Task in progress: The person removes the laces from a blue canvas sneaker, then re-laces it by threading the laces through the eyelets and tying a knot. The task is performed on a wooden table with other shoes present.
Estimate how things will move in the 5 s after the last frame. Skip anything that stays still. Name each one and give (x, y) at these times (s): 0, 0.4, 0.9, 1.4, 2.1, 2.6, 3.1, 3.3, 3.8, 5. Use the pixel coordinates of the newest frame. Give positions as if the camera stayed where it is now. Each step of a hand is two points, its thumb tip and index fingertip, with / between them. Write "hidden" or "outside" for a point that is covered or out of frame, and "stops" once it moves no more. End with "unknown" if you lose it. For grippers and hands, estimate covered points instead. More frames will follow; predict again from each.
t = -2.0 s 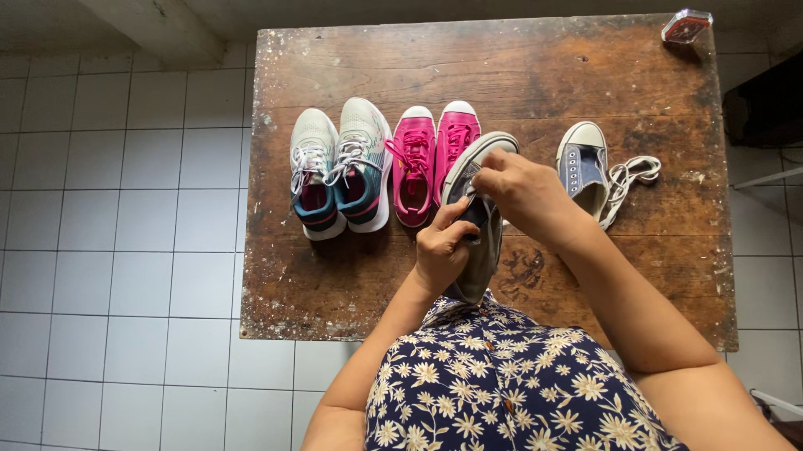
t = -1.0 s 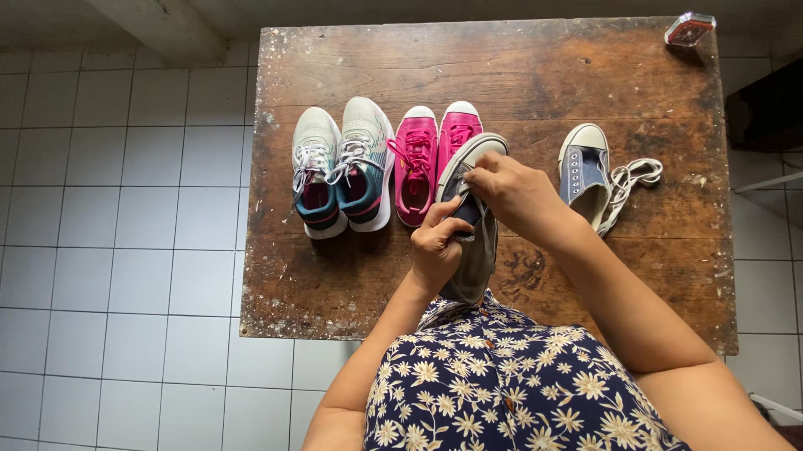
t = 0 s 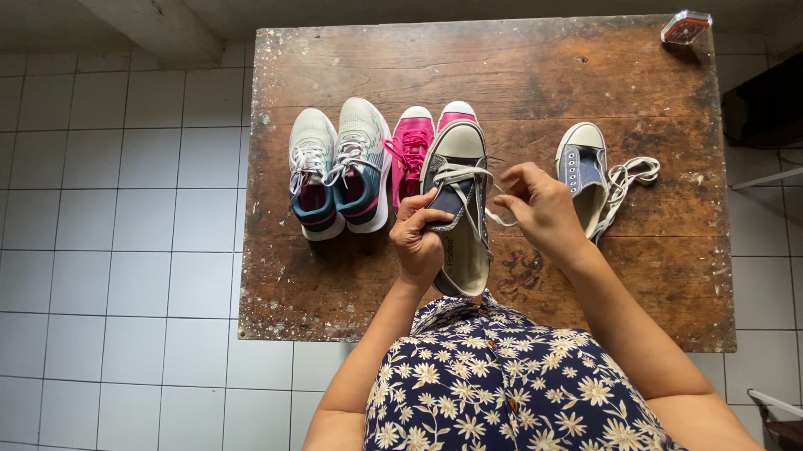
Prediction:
blue canvas sneaker: (458, 208) (459, 208) (460, 208) (463, 207) (464, 213) (462, 216) (454, 221) (458, 217) (453, 210) (469, 187)
white shoelace: (469, 184) (468, 183) (468, 182) (469, 182) (472, 183) (467, 185) (495, 196) (470, 190) (508, 196) (480, 162)
left hand: (431, 227)/(446, 214) (433, 226)/(447, 214) (437, 229)/(452, 216) (438, 230)/(454, 218) (438, 227)/(456, 213) (438, 225)/(451, 215) (435, 229)/(447, 220) (439, 230)/(454, 220) (429, 224)/(442, 215) (436, 223)/(442, 187)
right hand: (497, 199)/(499, 185) (494, 191)/(494, 185) (488, 189)/(488, 183) (492, 193)/(493, 183) (492, 202)/(489, 186) (483, 200)/(484, 194) (635, 135)/(626, 137) (495, 198)/(500, 183) (659, 205)/(652, 228) (497, 187)/(492, 157)

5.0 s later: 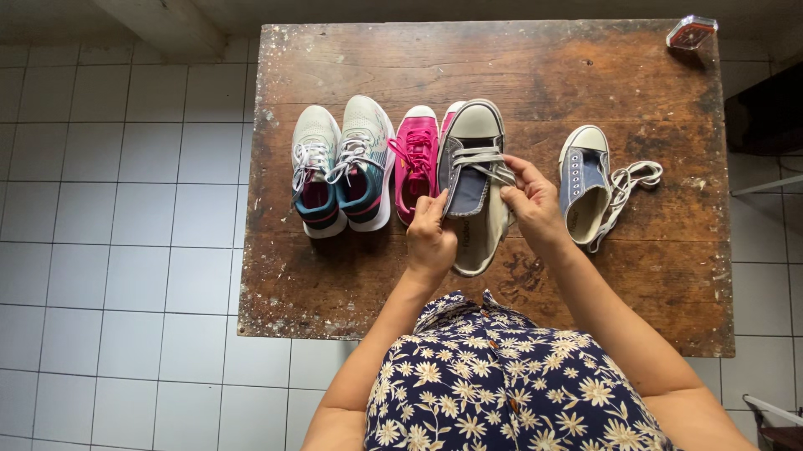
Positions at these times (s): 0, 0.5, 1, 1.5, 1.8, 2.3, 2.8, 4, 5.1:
blue canvas sneaker: (473, 188) (470, 187) (455, 176) (449, 174) (459, 179) (476, 190) (483, 193) (492, 204) (493, 206)
white shoelace: (484, 163) (485, 162) (472, 159) (469, 173) (476, 162) (488, 167) (492, 167) (484, 190) (484, 192)
left hand: (439, 223)/(446, 187) (448, 208)/(448, 186) (435, 199)/(432, 184) (428, 196)/(425, 179) (436, 207)/(438, 185) (449, 218)/(458, 190) (459, 221)/(468, 194) (460, 226)/(475, 199) (462, 232)/(480, 202)
right hand: (501, 189)/(497, 158) (482, 217)/(477, 200) (509, 234)/(500, 213) (507, 245)/(502, 254) (521, 216)/(503, 194) (488, 198)/(483, 187) (486, 193)/(490, 188) (485, 185)/(491, 179) (485, 190)/(490, 188)

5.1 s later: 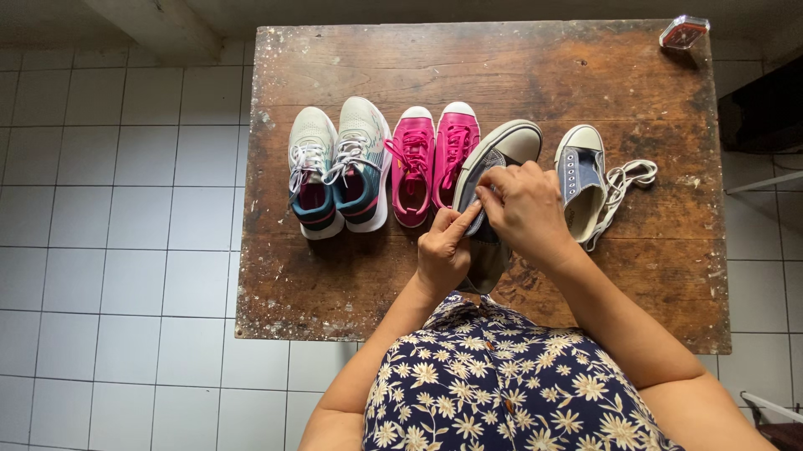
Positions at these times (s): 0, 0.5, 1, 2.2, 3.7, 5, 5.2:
blue canvas sneaker: (489, 204) (464, 209) (474, 205) (469, 196) (471, 194) (455, 198) (453, 191)
white shoelace: (481, 190) (511, 175) (475, 185) (475, 169) (479, 169) (464, 182) (469, 181)
left hand: (459, 231)/(477, 200) (442, 217)/(444, 196) (451, 218)/(456, 197) (443, 210)/(443, 190) (448, 212)/(449, 190) (426, 207)/(428, 186) (431, 204)/(429, 185)
right hand: (481, 189)/(487, 187) (729, 72)/(722, 70) (478, 178)/(476, 172) (506, 196)/(509, 184) (494, 196)/(493, 180) (500, 269)/(513, 274) (526, 219)/(544, 225)

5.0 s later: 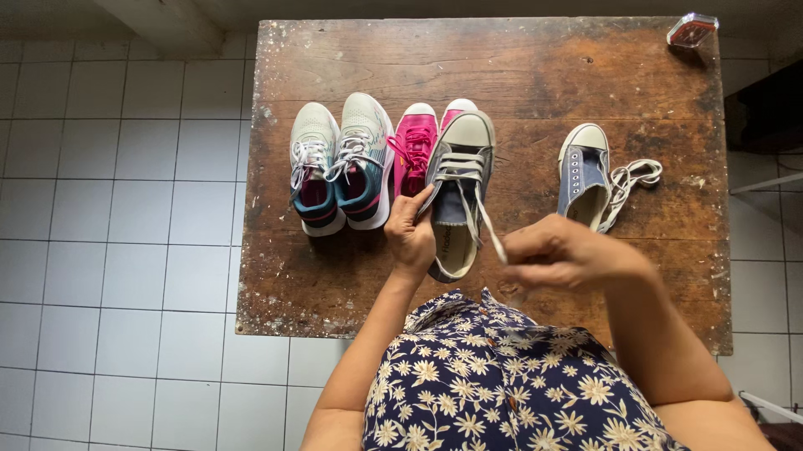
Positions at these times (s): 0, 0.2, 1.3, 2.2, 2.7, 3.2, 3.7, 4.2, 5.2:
blue canvas sneaker: (458, 197) (457, 190) (471, 192) (480, 199) (482, 200) stops
white shoelace: (468, 182) (473, 180) (484, 178) (488, 182) (492, 184) (489, 184) (494, 183) (487, 181) (492, 191)
left hand: (429, 206)/(431, 185) (434, 203)/(433, 184) (446, 211)/(449, 189) (456, 214)/(459, 193) (457, 215)/(458, 195) (454, 214)/(458, 193) (456, 218)/(464, 197) (460, 221)/(468, 198) (455, 226)/(468, 199)
right hand: (504, 270)/(516, 275) (530, 220)/(548, 226) (515, 165)/(512, 155) (490, 160)/(497, 164) (510, 138)/(512, 143) (500, 180)/(506, 176) (525, 165)/(527, 172) (482, 191)/(479, 178) (489, 180)/(497, 180)

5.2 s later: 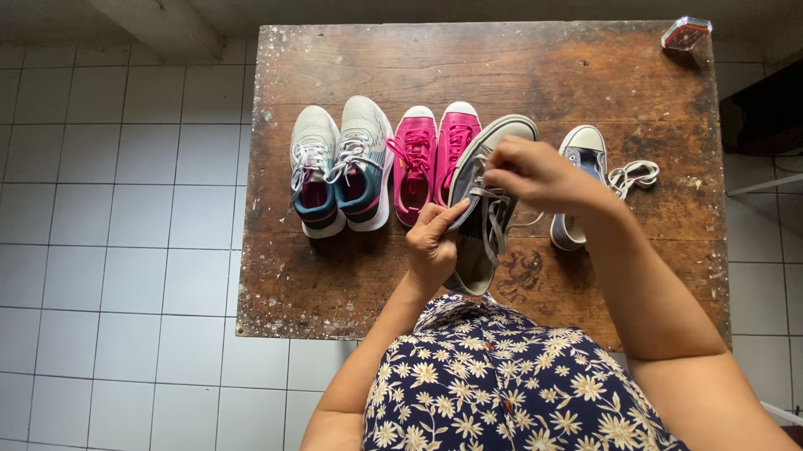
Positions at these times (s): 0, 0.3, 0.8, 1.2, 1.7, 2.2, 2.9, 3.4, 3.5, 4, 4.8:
blue canvas sneaker: (483, 204) (485, 203) (482, 198) (482, 200) (478, 195) (480, 196) (480, 199) (474, 198) stops
white shoelace: (489, 190) (494, 187) (493, 181) (490, 187) (486, 179) (487, 177) (486, 180) (486, 175) (482, 176) (473, 183) (484, 181)
left hand: (453, 225)/(466, 198) (456, 219)/(465, 197) (456, 215)/(459, 195) (458, 216)/(460, 196) (451, 213)/(453, 192) (454, 213)/(455, 193) (453, 214)/(459, 193) (450, 211)/(451, 191) (449, 210)/(449, 190) (440, 207)/(440, 188) (451, 208)/(450, 193)
right hand: (486, 179)/(495, 179) (507, 168)/(507, 174) (522, 164)/(513, 163) (509, 176)/(512, 171) (514, 168)/(513, 161) (503, 166)/(513, 169) (493, 188)/(499, 188) (514, 172)/(524, 165) (505, 192)/(522, 186) (481, 319)/(506, 313) (517, 200)/(499, 182)

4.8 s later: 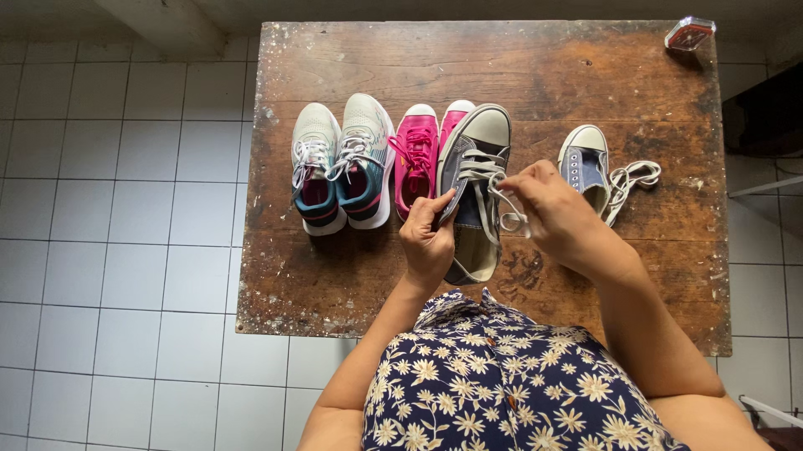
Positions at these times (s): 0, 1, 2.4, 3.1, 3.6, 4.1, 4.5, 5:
blue canvas sneaker: (472, 194) (482, 198) (471, 202) (471, 201) (474, 196) (463, 195) (467, 191) (447, 180)
white shoelace: (486, 179) (484, 166) (477, 173) (513, 183) (478, 177) (483, 175) (472, 170) (446, 160)
left hand: (452, 207)/(452, 191) (458, 202)/(459, 191) (460, 228)/(472, 205) (449, 211)/(452, 196) (450, 210)/(454, 195) (443, 207)/(444, 195) (446, 204)/(445, 193) (417, 191)/(415, 181)
right hand: (519, 199)/(501, 180) (472, 192)/(473, 184) (469, 196)/(471, 195) (798, 86)/(785, 84) (483, 209)/(485, 204) (571, 149)/(573, 151) (483, 203)/(497, 188) (491, 257)/(482, 235)

